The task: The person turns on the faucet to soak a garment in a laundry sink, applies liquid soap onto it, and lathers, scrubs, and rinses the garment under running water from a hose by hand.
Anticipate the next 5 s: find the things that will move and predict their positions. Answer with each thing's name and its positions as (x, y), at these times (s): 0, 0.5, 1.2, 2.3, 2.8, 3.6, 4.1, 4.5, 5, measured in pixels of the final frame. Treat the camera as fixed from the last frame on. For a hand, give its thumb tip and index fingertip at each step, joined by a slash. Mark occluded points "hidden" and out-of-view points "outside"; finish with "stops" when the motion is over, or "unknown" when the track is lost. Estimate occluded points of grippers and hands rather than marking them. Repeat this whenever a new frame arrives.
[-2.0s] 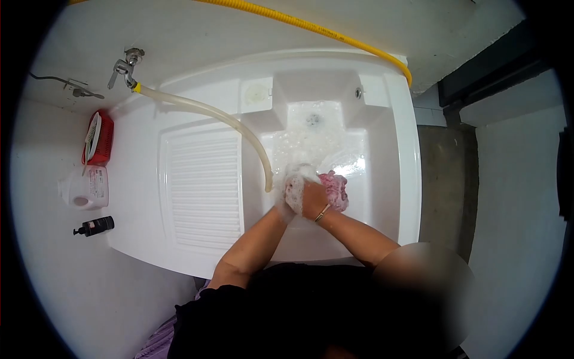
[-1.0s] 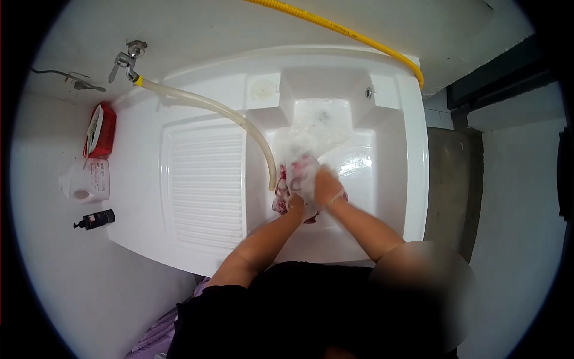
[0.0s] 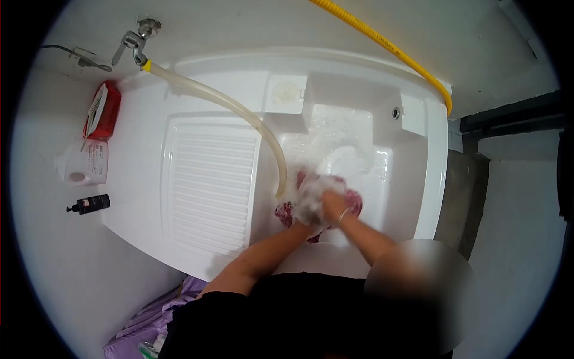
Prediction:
pink patterned garment: (318, 203) (322, 196) (335, 191) (325, 188) (324, 178) (326, 198) (328, 197) (334, 193) (333, 189)
left hand: (335, 215)/(330, 191) (333, 211)/(331, 194) (323, 199)/(334, 184) (334, 190)/(339, 176) (318, 206)/(317, 198) (325, 209)/(323, 200) (325, 215)/(324, 205) (326, 207)/(325, 195) (327, 190)/(321, 177)
right hand: (320, 205)/(323, 200) (312, 196)/(311, 191) (348, 157)/(360, 147) (340, 180)/(340, 176) (333, 153)/(351, 141) (317, 206)/(318, 197) (322, 210)/(323, 198) (318, 200)/(320, 191) (322, 193)/(326, 185)

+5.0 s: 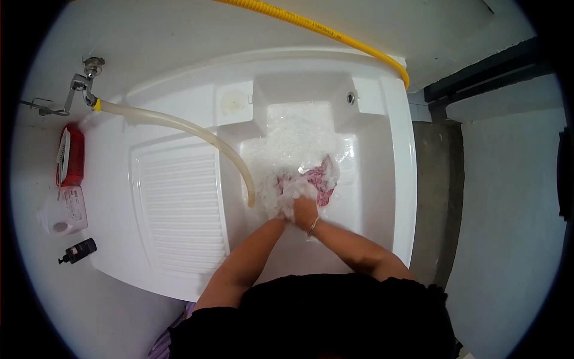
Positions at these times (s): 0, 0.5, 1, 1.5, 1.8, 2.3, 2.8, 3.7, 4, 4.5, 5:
pink patterned garment: (303, 187) (304, 178) (299, 180) (296, 184) (303, 192) (307, 201) (305, 180) (298, 182) (297, 193) (298, 196) (306, 186)
left hand: (298, 189)/(290, 176) (303, 187)/(304, 162) (289, 202)/(278, 176) (300, 207)/(289, 190) (300, 209)/(289, 196) (305, 212)/(300, 209) (309, 204)/(305, 206) (305, 195)/(296, 187) (301, 200)/(293, 192) (297, 198)/(289, 189) (305, 197)/(299, 186)
right hand: (293, 193)/(295, 184) (313, 197)/(323, 188) (323, 150)/(334, 138) (296, 169)/(296, 169) (293, 195)/(289, 179) (295, 202)/(291, 194) (307, 178)/(316, 161) (297, 160)/(297, 155) (297, 193)/(296, 191) (296, 200)/(292, 183) (126, 109)/(120, 98)

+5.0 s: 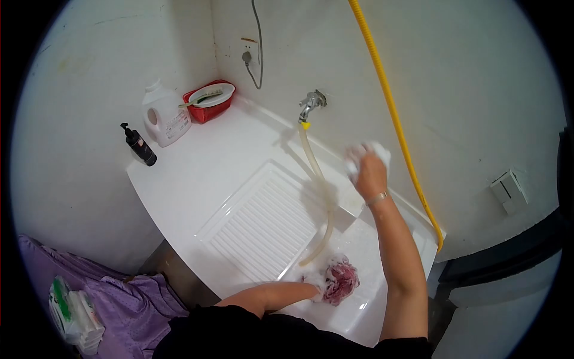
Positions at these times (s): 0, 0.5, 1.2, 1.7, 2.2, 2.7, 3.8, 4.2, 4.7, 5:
pink patterned garment: (338, 280) (338, 281) (337, 281) (336, 272) (338, 270) (331, 280) (338, 267) (332, 275) (338, 279) (332, 286)
translucent hose: (326, 188) (326, 188) (326, 188) (326, 188) (326, 188) (326, 188) (321, 194) (339, 192) (336, 187) (325, 193)
left hand: (333, 286)/(333, 277) (327, 291)/(329, 281) (327, 293)/(332, 280) (331, 284)/(338, 271) (338, 272)/(343, 264) (327, 275)/(332, 265) (339, 263)/(338, 252) (346, 258)/(346, 246) (344, 259)/(339, 247) (335, 264)/(331, 251)
right hand: (350, 161)/(350, 153) (308, 109)/(305, 106) (351, 223)/(347, 208) (345, 266)/(350, 264) (341, 261)/(343, 253) (327, 270)/(329, 262) (345, 265)/(350, 258) (337, 276)/(341, 269) (336, 277)/(340, 267) (342, 270)/(348, 263)

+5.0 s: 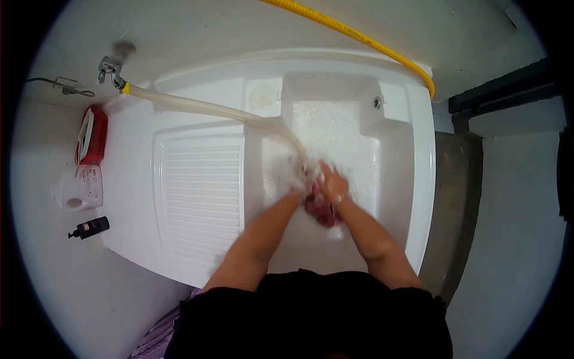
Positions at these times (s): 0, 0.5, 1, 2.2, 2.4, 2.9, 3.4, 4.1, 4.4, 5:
pink patterned garment: (321, 199) (333, 194) (334, 195) (331, 192) (330, 193) (323, 199) (327, 205) (322, 175) (318, 175) (318, 199)
translucent hose: (229, 112) (228, 116) (219, 118) (219, 118) (219, 118) (219, 118) (219, 118) (228, 125) (228, 122) (225, 137)
left hand: (311, 169)/(299, 157) (313, 172)/(307, 164) (317, 186)/(313, 172) (314, 190)/(313, 183) (315, 192)/(314, 184) (316, 198)/(309, 178) (318, 191)/(313, 189) (302, 162)/(305, 167) (299, 166)/(300, 164) (307, 183)/(307, 182)
right hand: (322, 174)/(324, 161) (317, 185)/(319, 172) (323, 188)/(329, 172) (329, 133)/(328, 129) (328, 133)/(327, 129) (328, 195)/(337, 182) (323, 196)/(332, 182) (322, 181)/(326, 167) (326, 181)/(333, 167) (318, 188)/(327, 175)

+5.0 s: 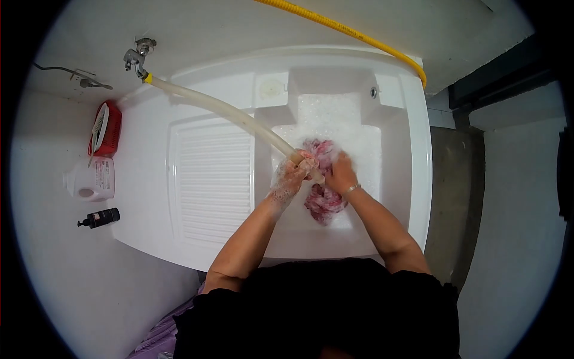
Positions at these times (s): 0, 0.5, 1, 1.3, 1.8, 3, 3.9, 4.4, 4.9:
pink patterned garment: (324, 182) (323, 179) (327, 200) (327, 200) (330, 196) (311, 188) (313, 191) (308, 192) (308, 192)
translucent hose: (240, 118) (236, 125) (240, 117) (245, 90) (248, 102) (245, 105) (240, 92) (228, 108) (220, 104)
left hand: (312, 160)/(312, 161) (306, 169)/(307, 168) (314, 159)/(312, 153) (313, 165)/(314, 160) (339, 200)/(338, 185) (334, 186)/(331, 167) (326, 140)/(333, 141) (327, 146)/(331, 141) (331, 147)/(333, 147)
right hand: (323, 173)/(332, 162) (325, 169)/(334, 160) (310, 179)/(310, 164) (305, 159)/(309, 158) (312, 162)/(316, 161) (312, 169)/(315, 166) (300, 168)/(303, 164) (323, 156)/(326, 152) (330, 136)/(321, 133)

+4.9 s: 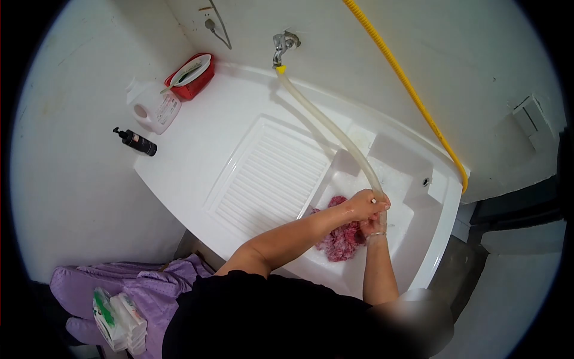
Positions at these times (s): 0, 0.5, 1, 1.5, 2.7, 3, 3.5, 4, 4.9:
pink patterned garment: (341, 233) (345, 234) (376, 219) (366, 225) (368, 225) (362, 229) (352, 229) (364, 228) (364, 226)
translucent hose: (335, 130) (333, 133) (326, 134) (322, 135) (316, 142) (317, 143) (318, 144) (322, 145) (325, 148)
left hand: (387, 206)/(386, 207) (366, 204)/(367, 201) (351, 204)/(350, 199) (347, 205)/(346, 201) (342, 216)/(340, 212) (341, 214)/(340, 210) (347, 215)/(347, 212) (352, 215)/(353, 210) (356, 216)/(359, 211)
right hand: (380, 199)/(375, 194) (348, 224)/(354, 212) (370, 233)/(381, 219) (367, 229)/(372, 220) (366, 219)/(376, 207) (360, 217)/(368, 207) (351, 230)/(358, 220) (347, 224)/(352, 207) (369, 213)/(369, 212)

